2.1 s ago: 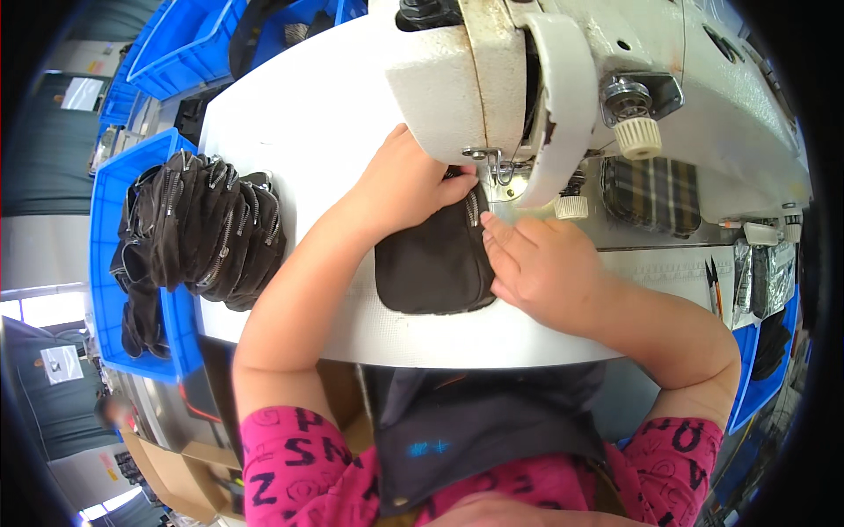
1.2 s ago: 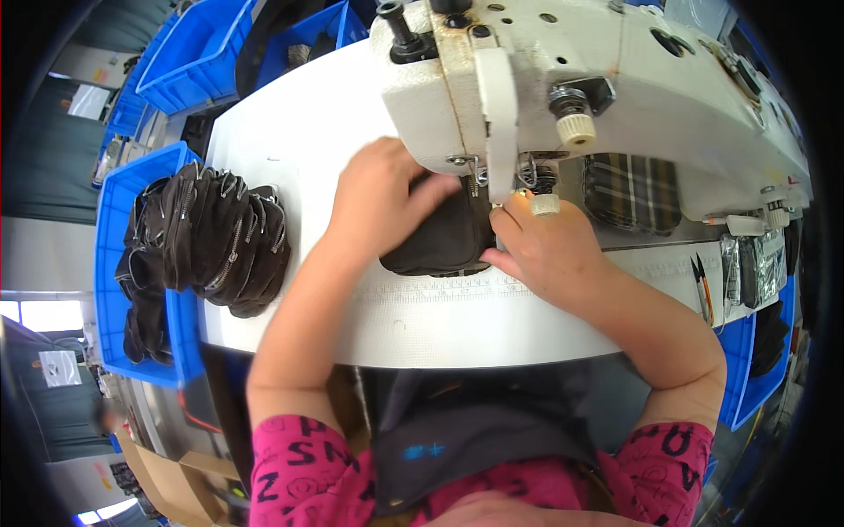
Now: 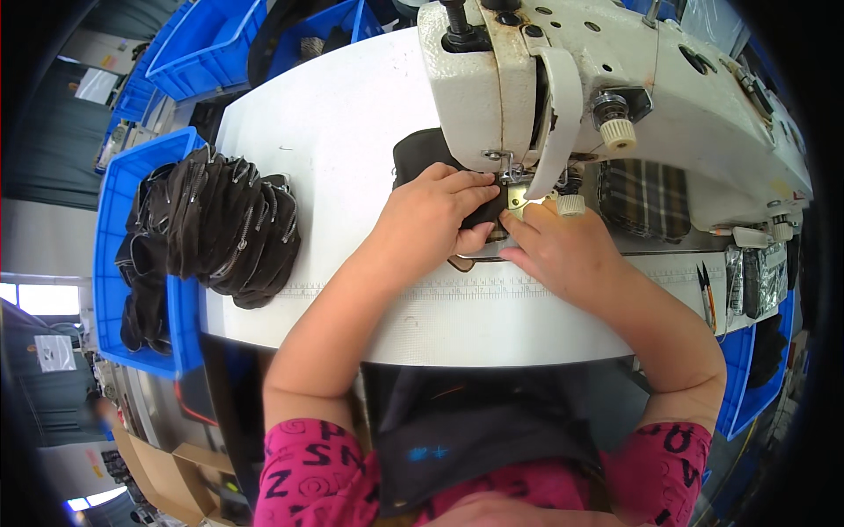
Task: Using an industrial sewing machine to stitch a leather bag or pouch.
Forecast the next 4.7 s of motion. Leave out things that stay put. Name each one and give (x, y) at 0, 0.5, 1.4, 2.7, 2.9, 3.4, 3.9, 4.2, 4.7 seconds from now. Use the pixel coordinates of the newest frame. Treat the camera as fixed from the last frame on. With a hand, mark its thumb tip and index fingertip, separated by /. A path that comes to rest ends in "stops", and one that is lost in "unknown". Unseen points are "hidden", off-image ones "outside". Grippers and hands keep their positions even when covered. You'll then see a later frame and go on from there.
left hand: (483, 228)/(489, 190) (484, 211)/(484, 181) (486, 205)/(488, 191) (483, 232)/(491, 213) (484, 234)/(493, 215) (483, 214)/(490, 195) stops
right hand: (507, 256)/(511, 218) (510, 196)/(508, 187) (507, 207)/(512, 202) (519, 262)/(507, 237) (520, 264)/(506, 238) (521, 253)/(501, 219) stops

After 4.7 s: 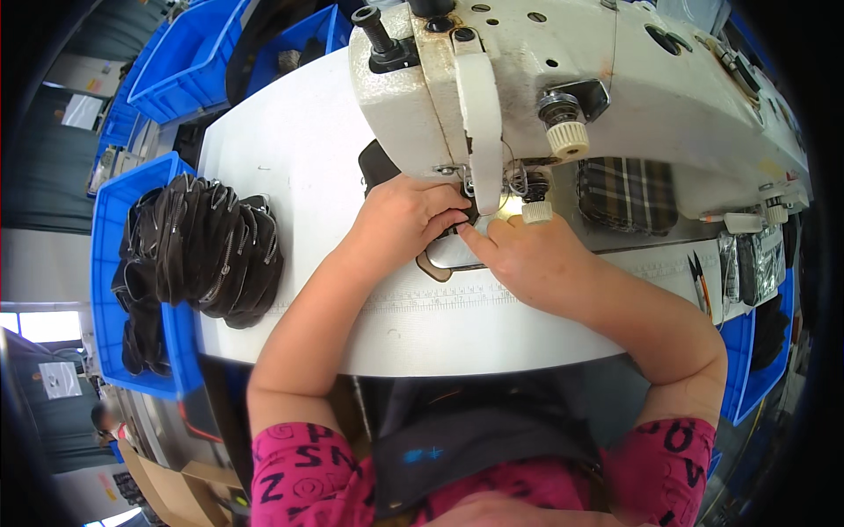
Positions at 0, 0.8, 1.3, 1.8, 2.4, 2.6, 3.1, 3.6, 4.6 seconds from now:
dark zippered pouch with plaid panel: (417, 186) (410, 185) (409, 184) (405, 193) (405, 201) (407, 201) (405, 204) (407, 196) (404, 204)
left hand: (458, 218)/(460, 203) (458, 206)/(458, 196) (453, 216)/(454, 195) (441, 226)/(449, 206) (452, 214)/(452, 205) (452, 219)/(455, 207) (447, 219)/(455, 202) (444, 200)/(449, 184) (446, 231)/(459, 208)
right hand: (500, 258)/(481, 230) (504, 247)/(477, 216) (506, 241)/(478, 208) (503, 242)/(472, 207) (496, 250)/(493, 239) (496, 250)/(496, 242) (493, 251)/(492, 242) (505, 252)/(481, 226) (500, 257)/(478, 219)

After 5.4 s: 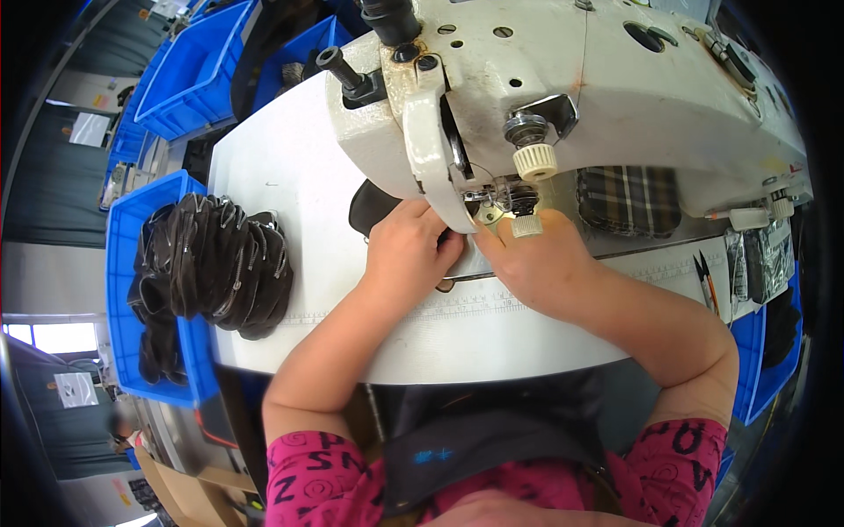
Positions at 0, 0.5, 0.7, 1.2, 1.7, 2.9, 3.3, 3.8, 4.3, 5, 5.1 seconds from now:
left hand: (455, 228)/(459, 217) (445, 238)/(444, 223) (441, 235)/(442, 219) (448, 225)/(461, 206) (450, 237)/(457, 207) (456, 232)/(464, 211) (456, 239)/(464, 219) (455, 228)/(464, 211) (459, 227)/(461, 212) (447, 277)/(462, 218) (443, 276)/(465, 217)
right hand: (503, 258)/(496, 248) (502, 252)/(491, 240) (499, 256)/(483, 236) (503, 256)/(501, 254) (511, 248)/(511, 247) (502, 259)/(496, 253) (502, 259)/(490, 244) (503, 257)/(483, 229) (511, 259)/(486, 229) (512, 254)/(486, 225) (507, 257)/(481, 231)

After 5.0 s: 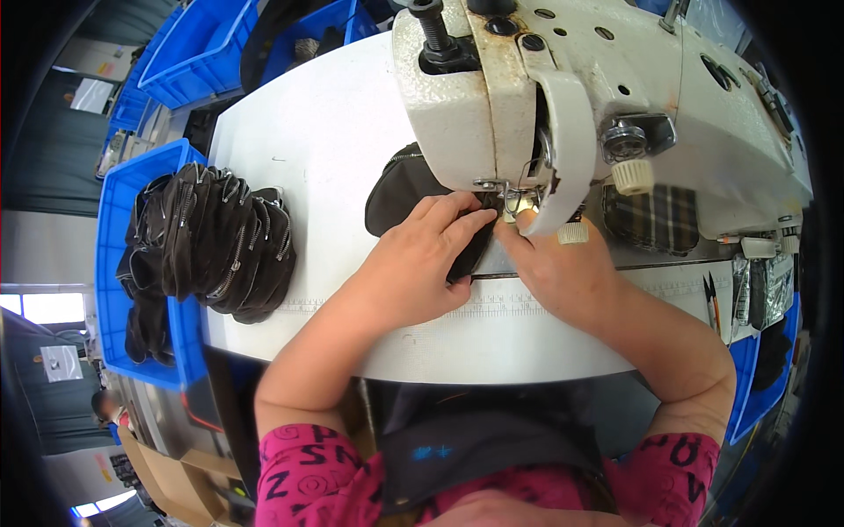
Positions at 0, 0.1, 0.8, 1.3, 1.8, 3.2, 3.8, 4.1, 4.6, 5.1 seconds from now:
dark zippered pouch with plaid panel: (430, 208) (429, 208) (433, 216) (435, 216) (440, 219) (435, 228) (438, 228) (439, 224) (435, 208) (438, 196)
left hand: (463, 274)/(485, 213) (459, 272)/(489, 212) (464, 261)/(494, 227) (480, 251)/(496, 217) (480, 241)/(492, 213) (472, 265)/(495, 237) (471, 273)/(503, 240) (474, 266)/(502, 233) (479, 238)/(490, 207) (473, 225)/(469, 207)
right hand: (530, 255)/(508, 223) (525, 258)/(502, 229) (526, 267)/(509, 247) (531, 260)/(514, 242) (499, 282)/(486, 259) (512, 296)/(509, 271) (511, 308)/(506, 271) (512, 302)/(504, 265) (513, 278)/(502, 245) (518, 245)/(519, 233)

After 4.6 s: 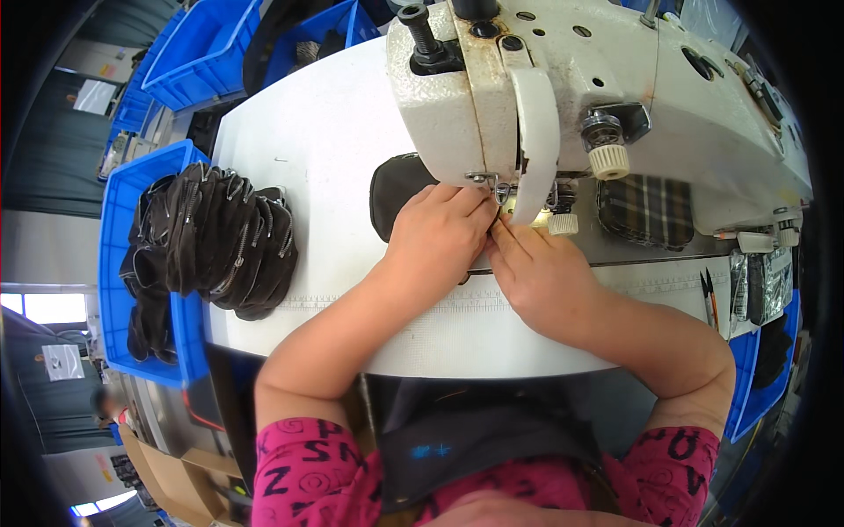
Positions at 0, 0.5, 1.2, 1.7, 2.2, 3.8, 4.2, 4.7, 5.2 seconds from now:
dark zippered pouch with plaid panel: (435, 204) (438, 193) (443, 187) (438, 189) (442, 187) (435, 190) stops
left hand: (478, 233)/(489, 203) (472, 221)/(468, 204) (473, 215)/(486, 194) (486, 209)/(491, 190) (482, 216)/(483, 194) (474, 217)/(481, 206) (475, 212)/(483, 198) stops
right hand: (512, 274)/(501, 241) (517, 241)/(517, 229) (513, 202)/(513, 193) (508, 205)/(516, 198) (513, 212)/(512, 202) (525, 260)/(506, 227) (525, 259)/(502, 221) stops

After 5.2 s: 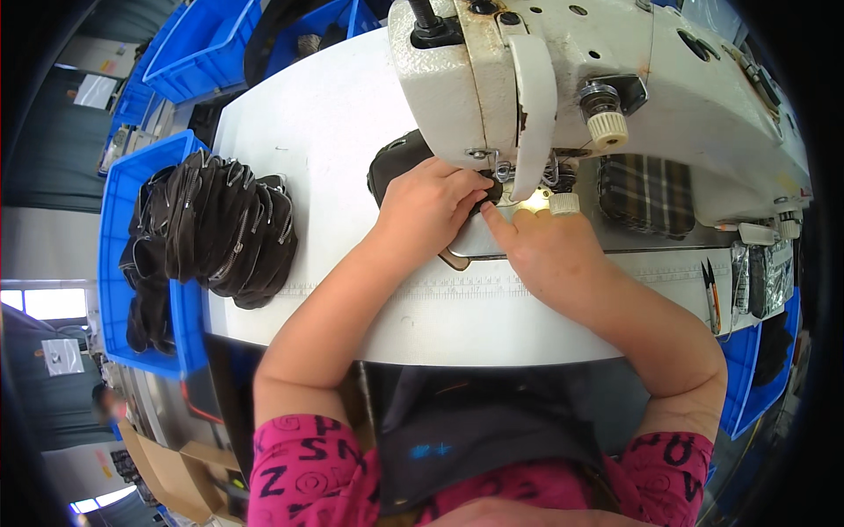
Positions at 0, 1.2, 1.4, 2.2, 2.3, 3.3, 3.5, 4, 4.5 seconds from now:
dark zippered pouch with plaid panel: (433, 180) (429, 199) (430, 199) (433, 208) (434, 207) (436, 214) (438, 217) (450, 223) (450, 220)
left hand: (475, 196)/(479, 187) (477, 197)/(479, 190) (480, 195)/(479, 183) (458, 249)/(479, 203) (462, 241)/(481, 202) (485, 214)/(485, 187) (487, 213)/(486, 185) (492, 228)/(486, 182) (451, 222)/(469, 188)
right hand: (520, 244)/(497, 208) (521, 243)/(508, 217) (523, 240)/(501, 208) (519, 259)/(498, 229) (518, 260)/(500, 230) (520, 254)/(505, 224) (525, 251)/(508, 225) (534, 239)/(520, 220) (498, 263)/(489, 238)

